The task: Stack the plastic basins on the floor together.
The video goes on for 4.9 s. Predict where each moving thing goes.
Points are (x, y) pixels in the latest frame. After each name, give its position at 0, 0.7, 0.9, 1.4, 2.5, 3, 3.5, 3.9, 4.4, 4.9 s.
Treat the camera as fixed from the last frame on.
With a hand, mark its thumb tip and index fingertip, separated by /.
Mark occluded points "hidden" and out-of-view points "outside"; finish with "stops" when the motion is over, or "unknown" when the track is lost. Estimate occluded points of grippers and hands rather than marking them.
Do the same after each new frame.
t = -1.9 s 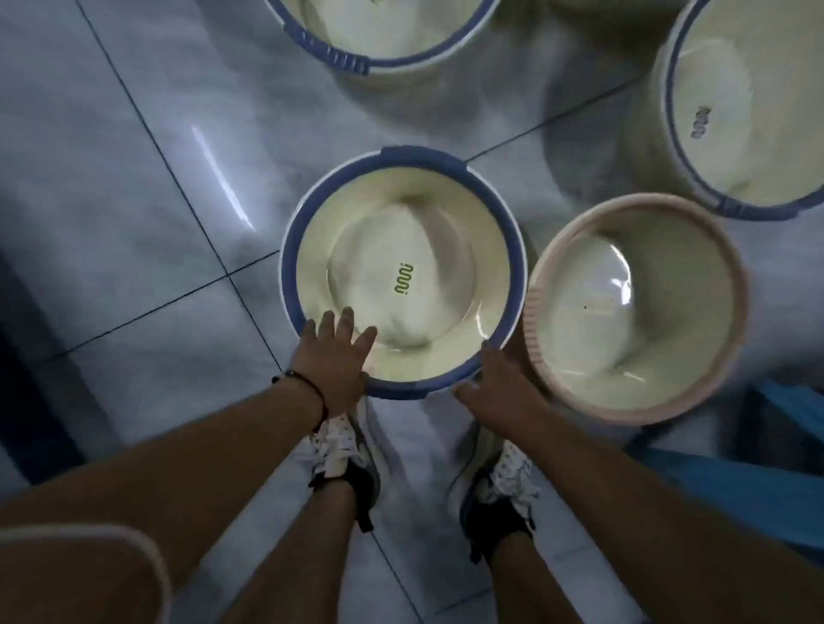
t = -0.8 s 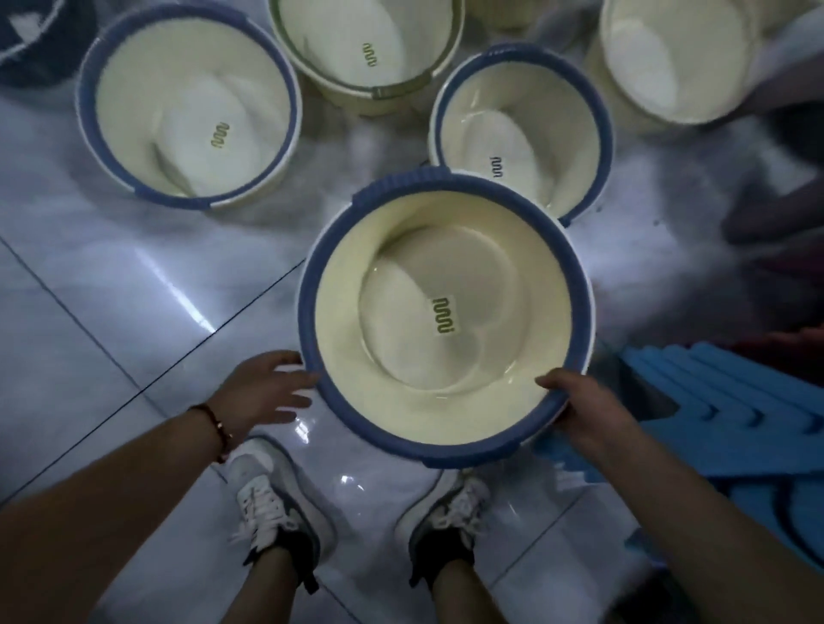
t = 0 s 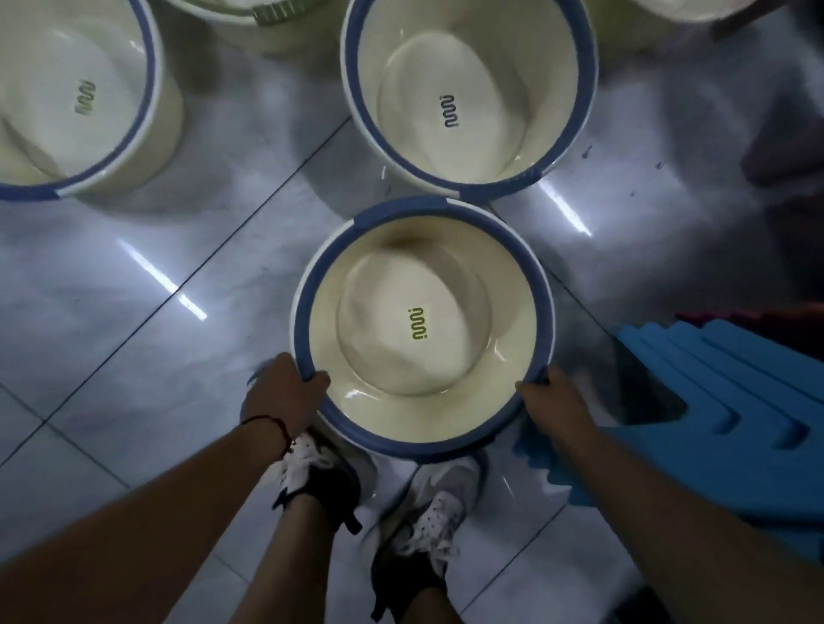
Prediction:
blue-rimmed cream basin with green sticker: (422, 327) (283, 275) (281, 285) (235, 324) (235, 324) (235, 324) hidden hidden hidden hidden
blue-rimmed cream basin with dark sticker: (467, 84) (467, 84) (467, 84) (467, 84) (479, 77) (266, 144) (250, 290) (307, 226) (340, 169) (328, 198)
left hand: (323, 371)/(304, 378) (178, 355)/(150, 354) (165, 348)/(105, 328) (331, 106)/(320, 40) (379, 110)/(340, 80) (116, 268)/(98, 271) (193, 416)/(193, 429) (280, 325)/(275, 338) (317, 243)/(290, 267) outside
right hand: (524, 385)/(528, 387) (341, 299)/(382, 246) (341, 278)/(365, 220) (468, 99)/(457, 15) (600, 29)/(598, 31) outside (262, 145)/(260, 147) (356, 104)/(350, 95) (396, 29)/(390, 17) outside

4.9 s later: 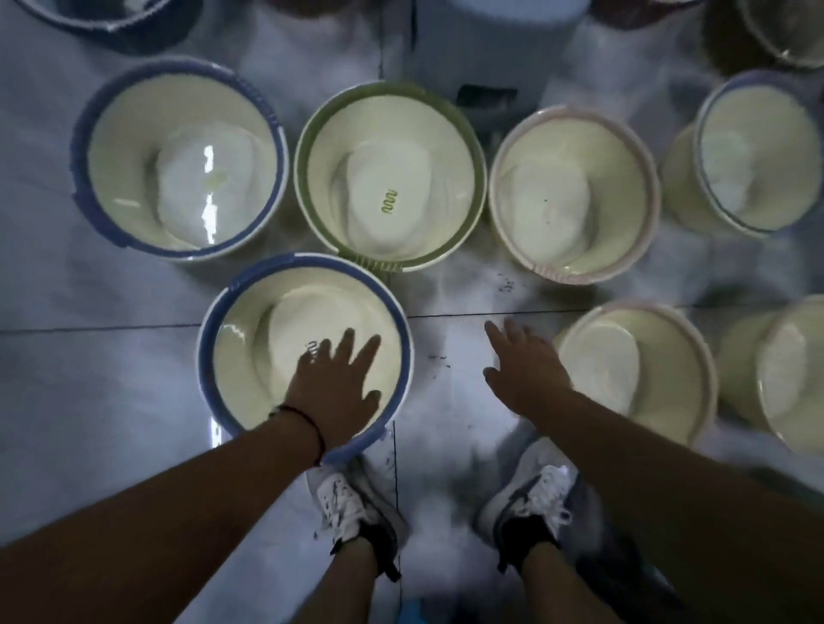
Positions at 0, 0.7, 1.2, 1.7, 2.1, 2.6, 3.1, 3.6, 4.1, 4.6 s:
pink-rimmed cream plastic basin: (636, 371) (636, 371) (650, 347) (626, 390) (372, 355) (314, 368) (356, 380) stops
blue-rimmed cream basin with green sticker: (182, 160) (182, 160) (182, 160) (182, 160) (182, 160) (182, 160) (182, 160) (182, 160) (182, 160) (206, 186)
left hand: (376, 389)/(373, 334) (636, 404)/(641, 365) (629, 389)/(612, 371) (562, 387)/(513, 354) (326, 463)/(301, 464) (321, 458)/(295, 469) (426, 454)/(358, 437) (484, 454)/(436, 416) (282, 375)/(235, 342) (256, 389)/(241, 345)
right hand: (485, 365)/(490, 317) (729, 435)/(736, 397) (714, 408)/(708, 412) (737, 463)/(736, 454) (481, 348)/(471, 326) (388, 312)/(380, 294) (495, 370)/(462, 321) (532, 367)/(498, 312) (330, 288)/(305, 251) (258, 254)/(260, 227)

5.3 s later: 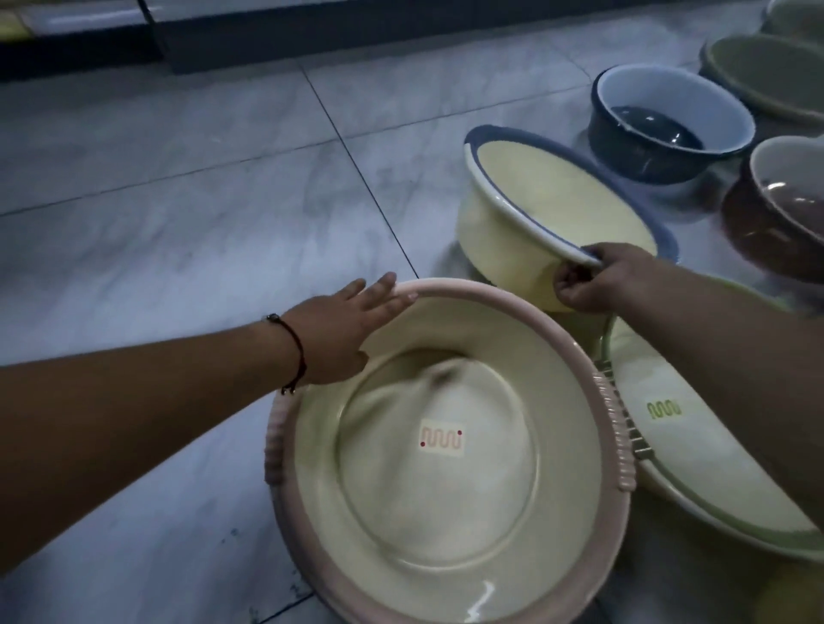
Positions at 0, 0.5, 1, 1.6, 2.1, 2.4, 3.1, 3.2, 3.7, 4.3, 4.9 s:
blue-rimmed cream basin with green sticker: (564, 216) (630, 221) (498, 479) (448, 461) (460, 479) (460, 479) (460, 479) (460, 479) (460, 479) (460, 479) hidden
green-rimmed cream plastic basin: (708, 425) (708, 425) (708, 425) (708, 425) (708, 425) (708, 425) (708, 425) (708, 425) (730, 425) outside (458, 477)
left hand: (359, 349)/(412, 289) (381, 162)/(317, 106) outside/(208, 451) (297, 602)/(275, 429) outside/(386, 477) unknown
right hand: (570, 254)/(569, 255) outside outside outside/(612, 532) outside unknown

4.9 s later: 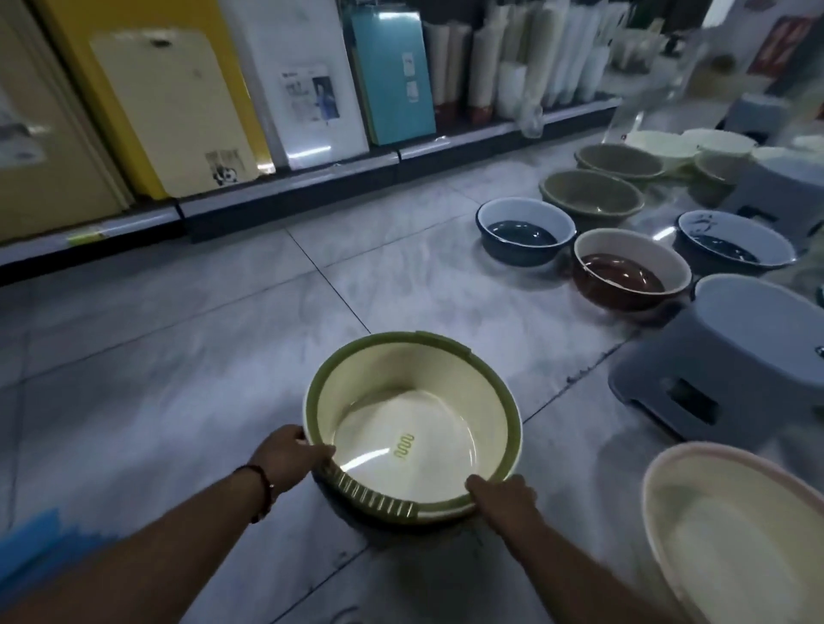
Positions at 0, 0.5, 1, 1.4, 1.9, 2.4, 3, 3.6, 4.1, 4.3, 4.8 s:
green-rimmed cream plastic basin: (412, 426) (433, 427) (536, 457) (536, 457) (536, 457) (536, 457) (536, 457) hidden hidden hidden hidden
pink-rimmed cream plastic basin: (736, 538) (736, 538) (736, 538) (736, 538) (773, 568) outside (525, 421) (579, 467) (817, 581) outside outside
left hand: (332, 450)/(324, 452) (366, 475)/(339, 464) (493, 496)/(491, 451) (723, 613)/(771, 565) (710, 600)/(743, 547) (619, 468)/(618, 410) (451, 443)/(436, 461) (517, 493)/(497, 497) (730, 560)/(694, 526) outside outside
right hand: (467, 477)/(503, 481) (481, 487)/(496, 490) (632, 544)/(640, 540) outside outside outside (607, 494)/(614, 494) (654, 548)/(668, 549) outside outside outside

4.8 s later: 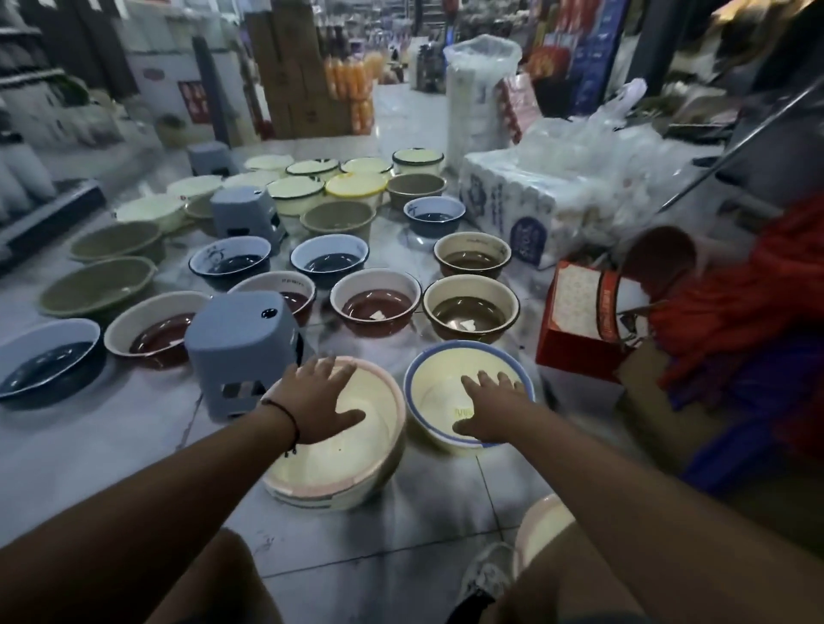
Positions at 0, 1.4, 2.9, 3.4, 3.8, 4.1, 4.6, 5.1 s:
blue-rimmed cream basin with green sticker: (467, 392) (466, 403) (326, 417) stops
pink-rimmed cream plastic basin: (541, 530) (541, 530) (541, 530) (541, 530) (573, 525) (548, 468) (470, 425) (472, 413)
left hand: (365, 410)/(353, 359) (387, 450)/(386, 413) (296, 470)/(289, 446) (353, 446)/(353, 416) (396, 456)/(395, 421) (382, 455)/(380, 425) (389, 461)/(386, 433) (368, 465)/(364, 435)
right hand: (454, 421)/(464, 372) (475, 435)/(474, 448) (364, 446)/(385, 443) (432, 458)/(455, 452) (510, 542)/(520, 545) (494, 496)/(497, 483) (478, 501)/(488, 493) (490, 457)/(492, 461)

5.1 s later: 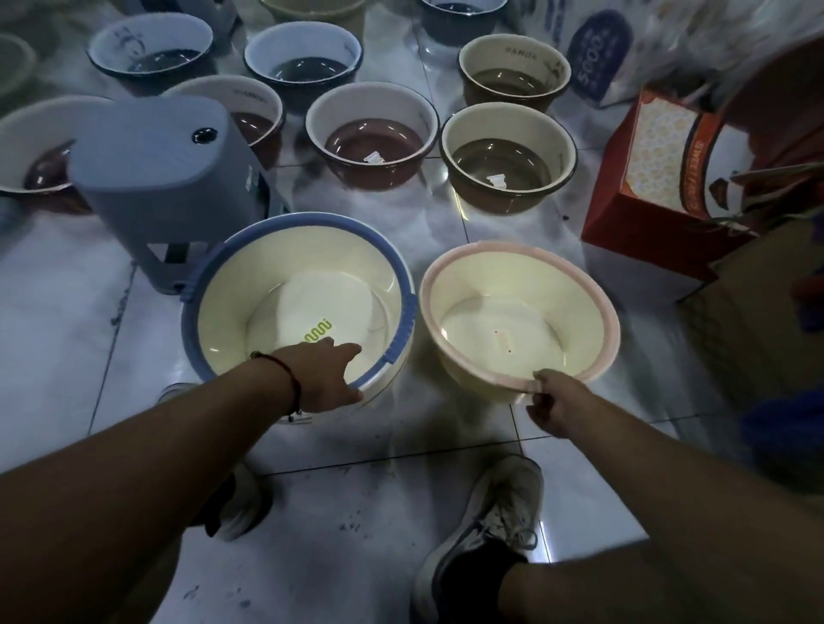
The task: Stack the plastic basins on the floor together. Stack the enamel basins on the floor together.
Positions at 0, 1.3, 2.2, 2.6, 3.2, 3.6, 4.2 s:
pink-rimmed cream plastic basin: (519, 319) (285, 301) (309, 319) (309, 319) (309, 319) (309, 319) hidden
left hand: (364, 389)/(357, 341) (211, 344)/(199, 350) (141, 365)/(118, 296) outside unknown
right hand: (530, 374)/(533, 379) (377, 326)/(413, 314) (325, 352)/(339, 277) (208, 328)/(211, 249) unknown

